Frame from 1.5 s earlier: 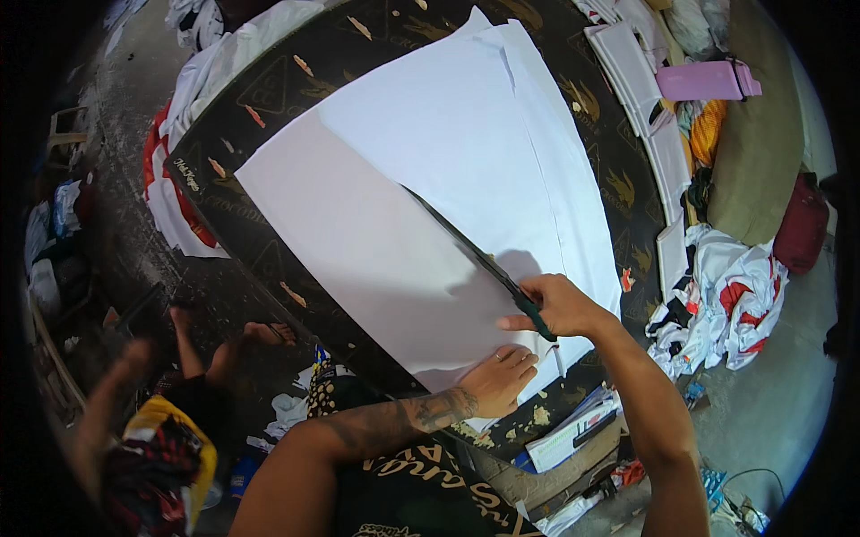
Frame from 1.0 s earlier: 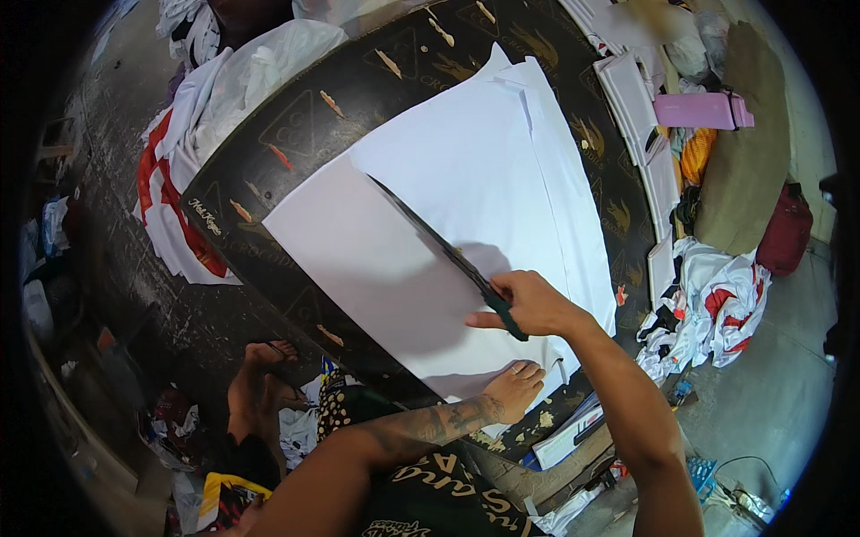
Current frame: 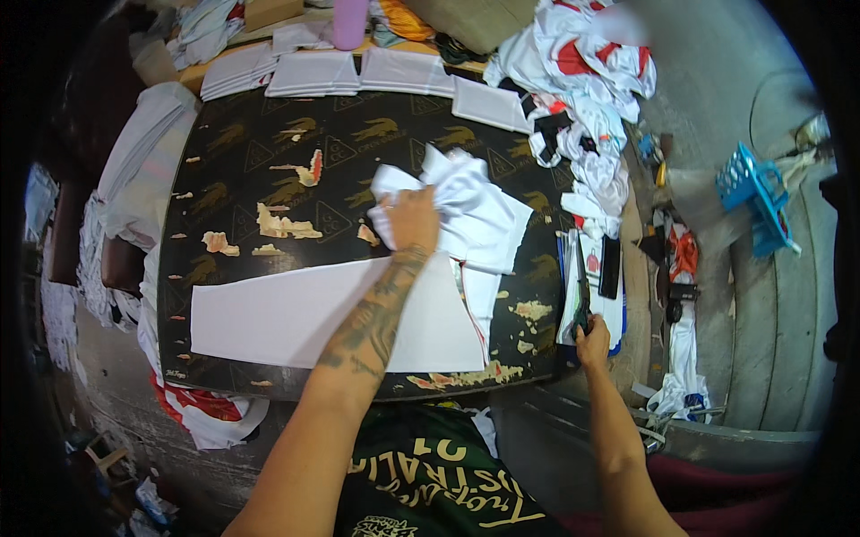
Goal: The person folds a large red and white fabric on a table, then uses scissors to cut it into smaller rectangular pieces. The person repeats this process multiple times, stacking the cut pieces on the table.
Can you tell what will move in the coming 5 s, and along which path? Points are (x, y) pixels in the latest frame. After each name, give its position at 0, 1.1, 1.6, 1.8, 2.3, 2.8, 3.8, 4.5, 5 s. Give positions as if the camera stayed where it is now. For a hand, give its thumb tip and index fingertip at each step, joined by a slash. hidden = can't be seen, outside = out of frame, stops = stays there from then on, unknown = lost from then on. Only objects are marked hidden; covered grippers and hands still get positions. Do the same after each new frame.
pale pink fabric panel: (322, 315) (304, 316) (287, 304) (279, 294) (458, 110) (494, 106) stops
large red and white fabric: (587, 56) (587, 56) (587, 56) (587, 56) (587, 56) (587, 56) (640, 42) (586, 491) (330, 417)
left hand: (434, 216)/(428, 199) (242, 333)/(232, 335) (263, 342)/(253, 341) (242, 321)/(219, 319) (452, 108)/(433, 79) (432, 147)/(412, 121) (428, 218)/(412, 185) (469, 131)/(486, 156) (197, 373)/(160, 312)
right hand: (576, 324)/(589, 315) (339, 267)/(333, 246) (322, 278)/(317, 262) (369, 249)/(373, 221) unknown

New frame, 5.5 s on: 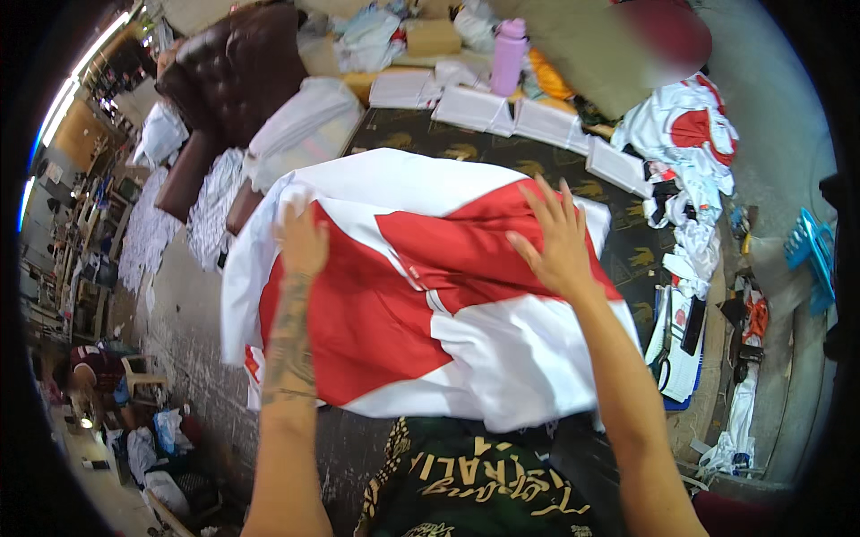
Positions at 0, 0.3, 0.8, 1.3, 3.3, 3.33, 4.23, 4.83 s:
large green-handled scissors: (664, 352) (664, 352) (664, 352) (659, 353) (521, 354) (517, 350) (459, 264) (391, 191)
large red and white fabric: (427, 285) (422, 275) (450, 271) (481, 264) (453, 286) (453, 286) (442, 289) (429, 275)
left hand: (322, 228)/(304, 197) (338, 294)/(313, 271) (405, 176)/(379, 163) (441, 335)/(411, 298) (527, 416)/(528, 411) (527, 416)/(529, 412) (543, 391)/(540, 403) (404, 263)/(373, 240)
right hand: (522, 246)/(534, 197) (520, 397)/(534, 358) (550, 271)/(572, 240) (646, 381)/(665, 371) (522, 390)/(544, 397) (520, 388)/(543, 396) (454, 299)/(490, 310) (386, 208)/(412, 220)

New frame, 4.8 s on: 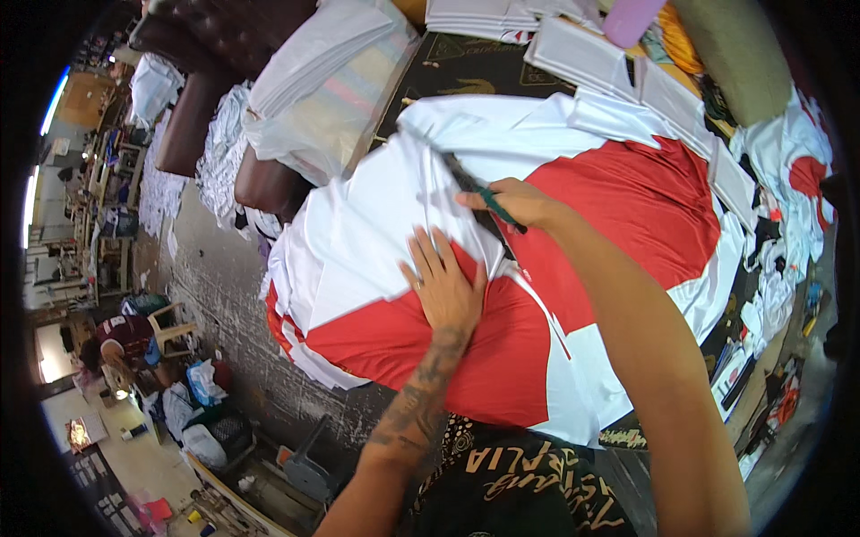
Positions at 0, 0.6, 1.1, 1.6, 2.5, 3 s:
large green-handled scissors: (466, 181) (719, 389) (715, 398) stops
large red and white fabric: (497, 268) (607, 226) (581, 384) (773, 276) stops
red and white fabric section: hidden (467, 351) (467, 351) (412, 363) (515, 315) (534, 281)
left hand: (472, 266)/(433, 235) (601, 306)/(592, 281) (591, 422)/(594, 382) (267, 407)/(277, 347) (460, 252)/(450, 211) (506, 135)/(489, 95)
right hand: (457, 203)/(491, 218) (694, 404)/(704, 405) (618, 410)/(633, 382) (481, 471)/(491, 442) (607, 341)/(633, 312) (649, 257)/(671, 234)

